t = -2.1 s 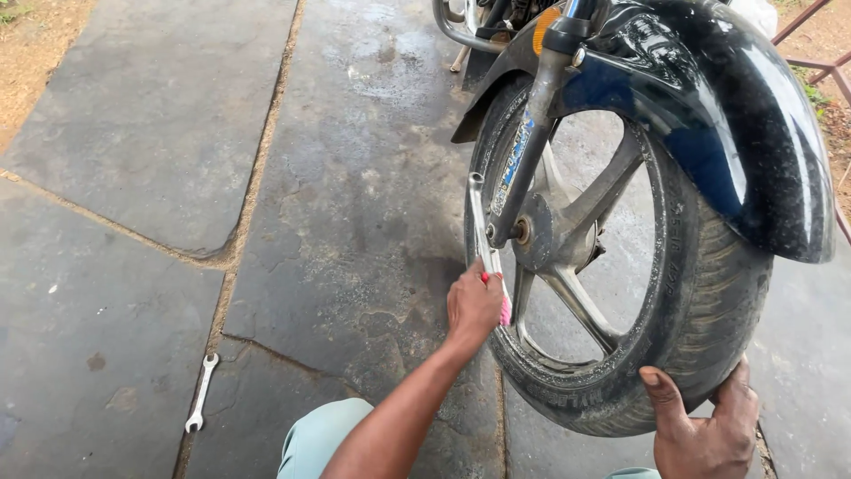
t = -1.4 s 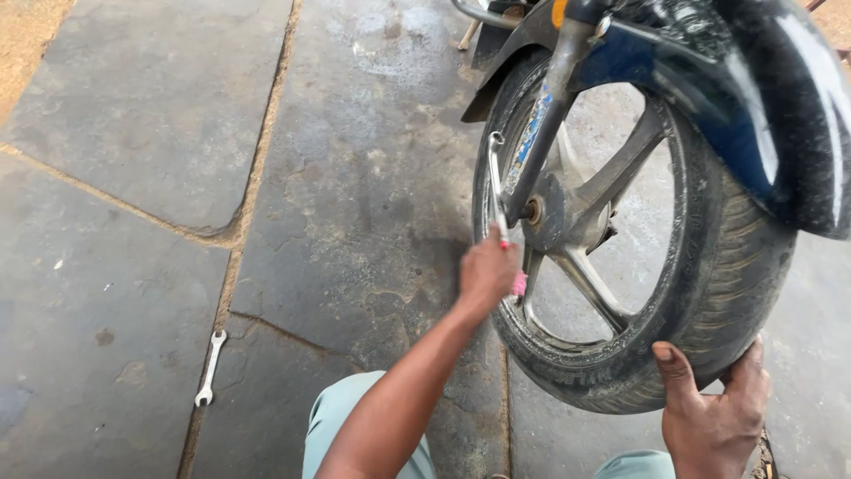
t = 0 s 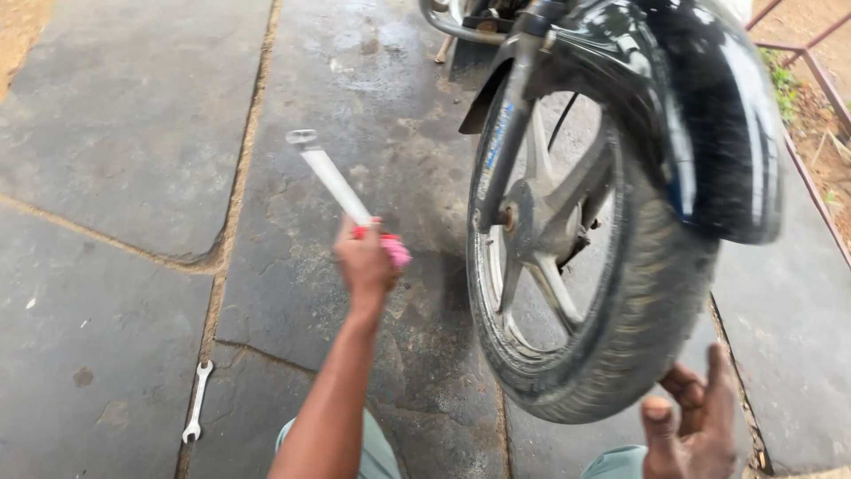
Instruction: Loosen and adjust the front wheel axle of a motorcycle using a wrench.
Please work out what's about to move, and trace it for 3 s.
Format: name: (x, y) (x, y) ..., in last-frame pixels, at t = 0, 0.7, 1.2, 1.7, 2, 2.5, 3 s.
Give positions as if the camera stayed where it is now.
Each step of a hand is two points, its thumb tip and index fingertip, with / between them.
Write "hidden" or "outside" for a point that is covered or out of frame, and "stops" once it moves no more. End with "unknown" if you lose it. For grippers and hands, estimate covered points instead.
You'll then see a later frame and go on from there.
long silver ring spanner: (348, 202) (255, 203) (254, 203) (328, 251) (568, 304) (559, 418) (565, 398)
pink, red and yellow rag: (390, 249) (300, 254) (292, 266) (372, 364) (526, 412) (478, 408) (579, 277)
motorcycle front wheel with fork and fender: (585, 226) (494, 221) (493, 195) (515, 184) (505, 181) stops
left hand: (376, 219)/(378, 218) (280, 222)/(286, 224) (275, 231)/(279, 225) (357, 321)/(331, 282) (536, 405)/(541, 342) (497, 406)/(493, 360) (547, 369)/(509, 283)
right hand: (649, 386)/(721, 360) (489, 389)/(528, 306) (424, 358)/(446, 274) (481, 313)/(476, 235) (543, 291)/(531, 302) (550, 406)/(559, 404) (583, 278)/(566, 267)

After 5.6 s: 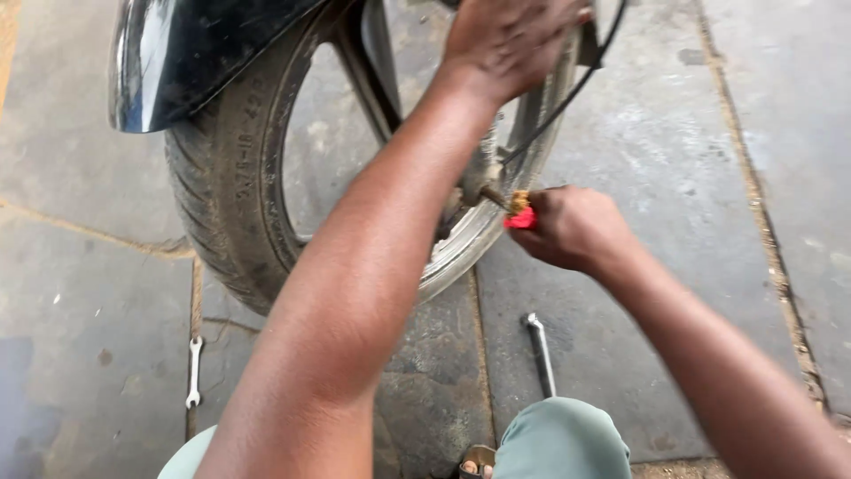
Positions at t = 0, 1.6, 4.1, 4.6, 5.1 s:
pink, red and yellow rag: (520, 212) (512, 190) (502, 181) (517, 196) (577, 190)
front axle bolt: (493, 196) (502, 167) hidden hidden (535, 191)
right hand: (511, 232)/(541, 227) (513, 213)/(534, 205) (503, 169)/(508, 141) (528, 207)/(527, 186) (597, 167)/(603, 162)

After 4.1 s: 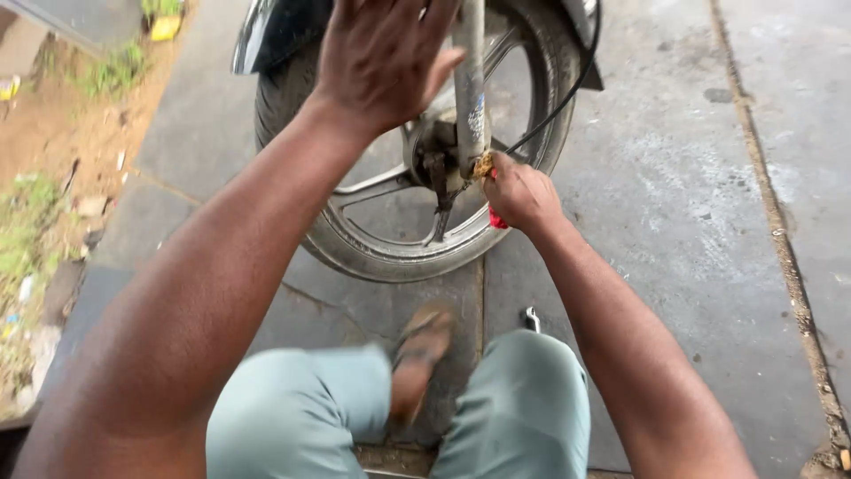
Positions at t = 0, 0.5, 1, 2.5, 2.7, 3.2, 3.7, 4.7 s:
pink, red and yellow rag: (491, 190) (496, 202) (534, 198) (459, 358) stops
motorcycle front wheel with fork and fender: (425, 140) (425, 140) (425, 140) (370, 143) (366, 143) (369, 132) stops
front axle bolt: hidden hidden (498, 189) (470, 198) stops
right hand: (488, 178)/(497, 157) (502, 210)/(505, 193) (554, 179)/(564, 177) (427, 228)/(420, 227) (427, 224)/(418, 223) (422, 225)/(412, 218) (423, 226)/(418, 228) (424, 224)/(433, 238)

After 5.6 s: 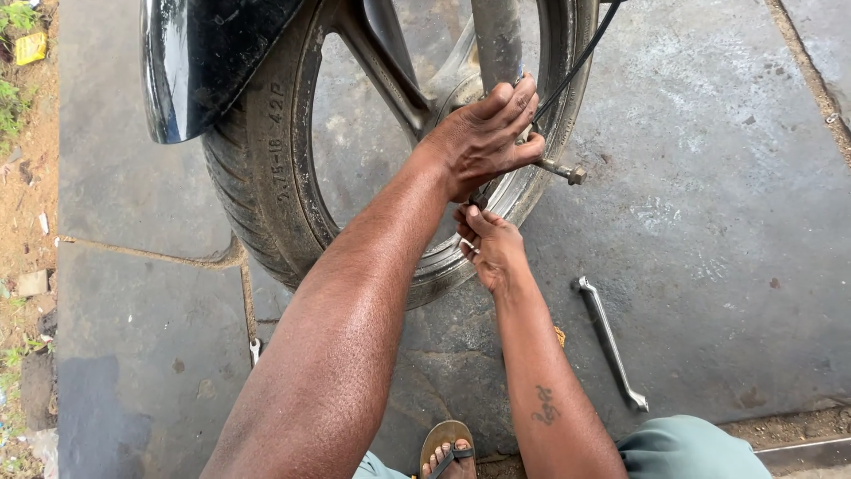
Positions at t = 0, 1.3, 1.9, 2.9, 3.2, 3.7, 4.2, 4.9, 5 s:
left hand: (490, 158)/(521, 137) (485, 161)/(526, 140) (475, 163)/(524, 138) (483, 153)/(523, 140) (487, 161)/(527, 139) (477, 167)/(524, 130) (478, 178)/(532, 127) (489, 184)/(548, 125) (491, 176)/(547, 123)
right hand: (469, 207)/(468, 211) (472, 214)/(469, 215) (466, 211)/(471, 217) (470, 209)/(468, 211) (470, 215)/(463, 211) (477, 213)/(463, 215) (476, 209)/(460, 210) (487, 216)/(470, 216) (488, 217)/(472, 217)

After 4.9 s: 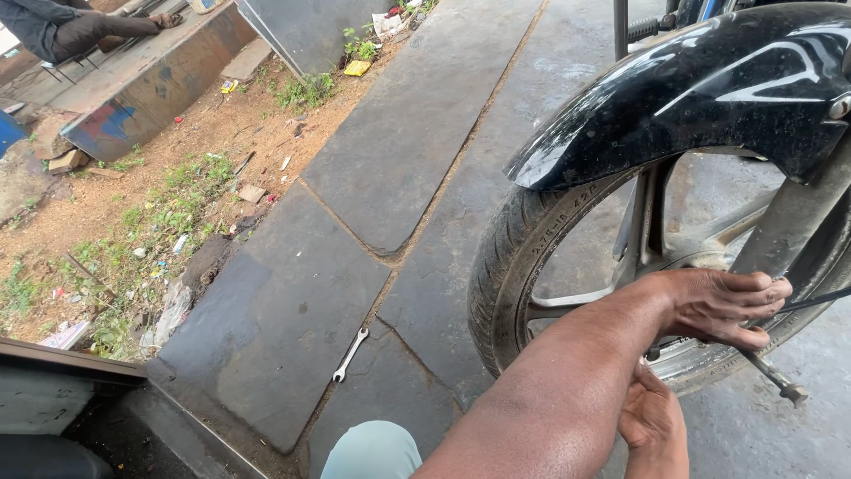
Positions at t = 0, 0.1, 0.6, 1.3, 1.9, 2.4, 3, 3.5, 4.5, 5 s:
left hand: (652, 340)/(754, 332) (658, 335)/(753, 330) (676, 346)/(746, 335) (668, 328)/(741, 325) (676, 332)/(738, 327) (662, 332)/(734, 326) (668, 330)/(734, 326) (676, 327)/(733, 325) (666, 328)/(730, 324) (676, 329)/(727, 323)
right hand: (637, 363)/(618, 353) (639, 365)/(620, 354) (636, 366)/(617, 354) (626, 355)/(614, 339) (629, 349)/(618, 337) (626, 349)/(612, 339) (627, 351)/(617, 341) (627, 352)/(617, 343) (631, 352)/(619, 340) (626, 349)/(614, 336)

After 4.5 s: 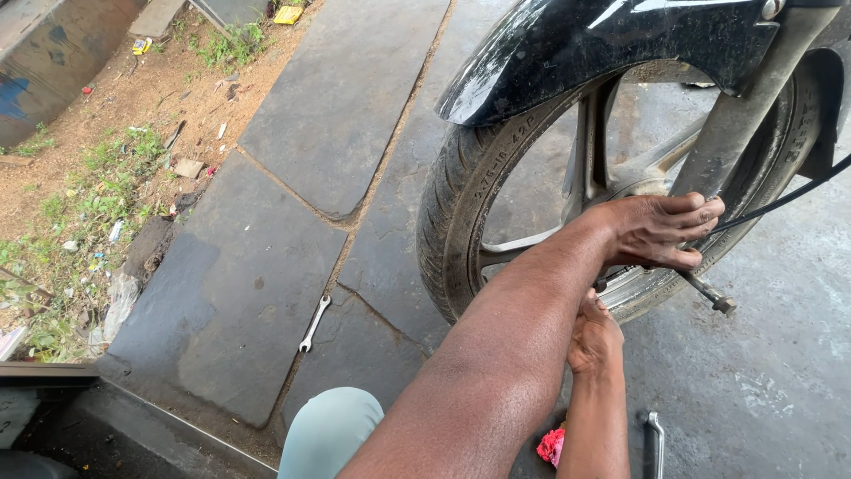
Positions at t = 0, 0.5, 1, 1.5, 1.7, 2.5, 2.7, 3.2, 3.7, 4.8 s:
left hand: (619, 261)/(676, 249) (629, 261)/(674, 248) (633, 248)/(673, 241) (596, 247)/(678, 244) (596, 241)/(675, 241) (594, 238)/(668, 243) (592, 239)/(673, 242) (586, 238)/(672, 243) stops

